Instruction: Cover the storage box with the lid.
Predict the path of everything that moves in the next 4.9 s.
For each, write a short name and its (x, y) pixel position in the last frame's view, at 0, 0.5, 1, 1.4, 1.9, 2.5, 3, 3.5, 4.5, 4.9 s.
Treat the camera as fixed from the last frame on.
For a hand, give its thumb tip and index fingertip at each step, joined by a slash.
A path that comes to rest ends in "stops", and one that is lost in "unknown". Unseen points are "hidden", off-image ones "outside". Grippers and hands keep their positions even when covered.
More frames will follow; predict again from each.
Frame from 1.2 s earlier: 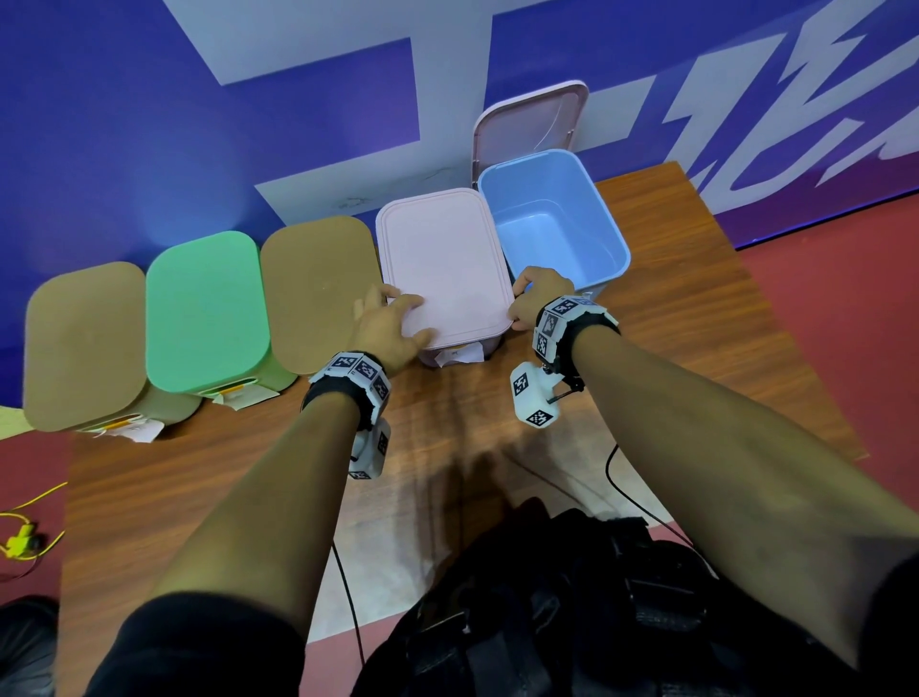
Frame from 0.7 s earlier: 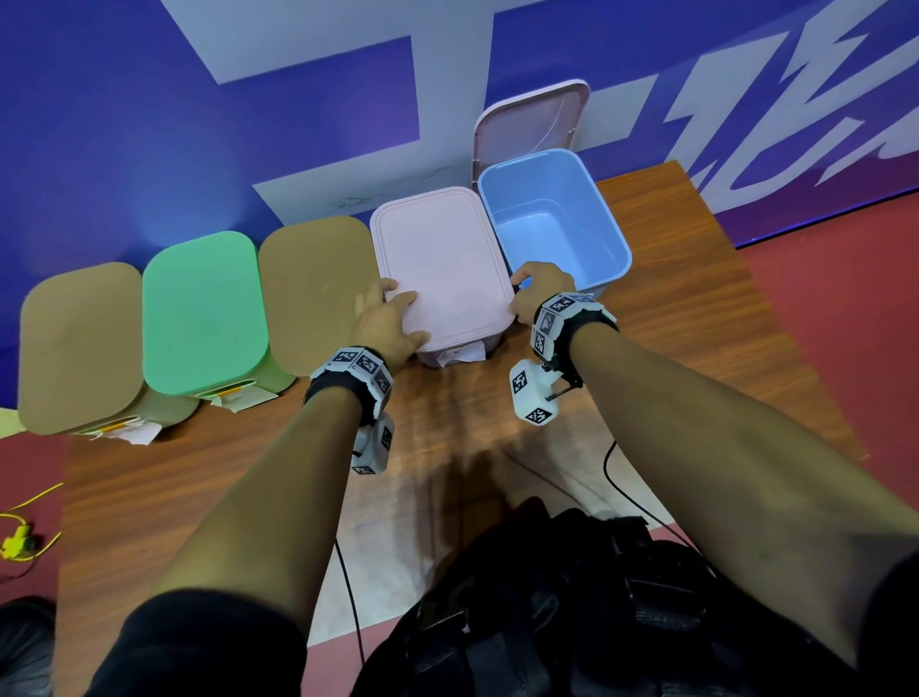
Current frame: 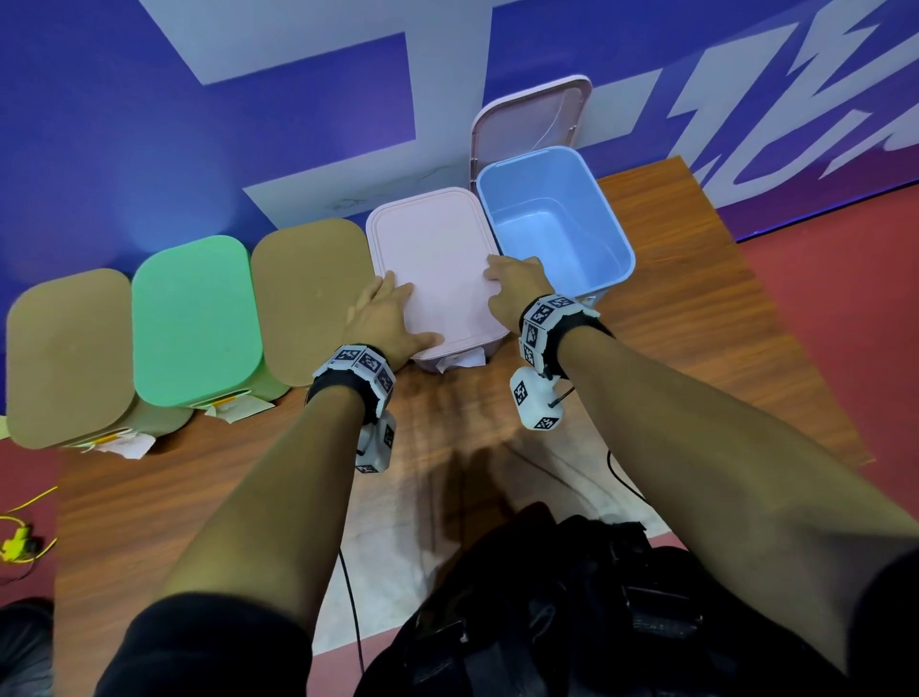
pale pink plastic lid: (528, 122) (528, 122) (528, 122) (540, 118) (551, 111) (580, 165) (580, 196) (578, 235) (574, 244) (563, 240)
left hand: (440, 335)/(405, 281) (445, 307)/(417, 262) (507, 194)/(469, 152) (495, 145)/(484, 122) (493, 106)/(493, 105) (519, 184)/(529, 173) (537, 249)/(541, 228) (537, 317)/(544, 300) (554, 323)/(536, 317) (556, 317)/(540, 275)
right hand: (508, 295)/(489, 266) (507, 268)/(491, 243) (588, 172)/(583, 129) (593, 143)/(602, 76) (607, 126)/(611, 82) (635, 195)/(639, 156) (646, 218)/(651, 199) (648, 277)/(651, 256) (643, 289)/(650, 279) (647, 274)/(633, 251)

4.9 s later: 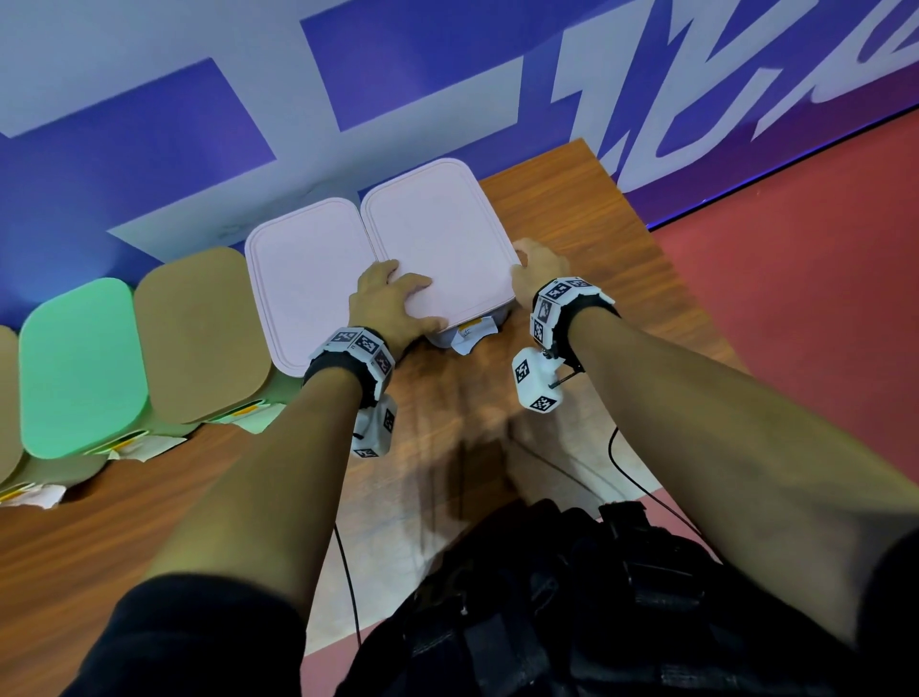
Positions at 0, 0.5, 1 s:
left hand: (441, 322)/(425, 281) (444, 301)/(424, 249) (449, 291)/(430, 243)
right hand: (525, 268)/(514, 246) (517, 246)/(501, 212) (516, 235)/(495, 211)

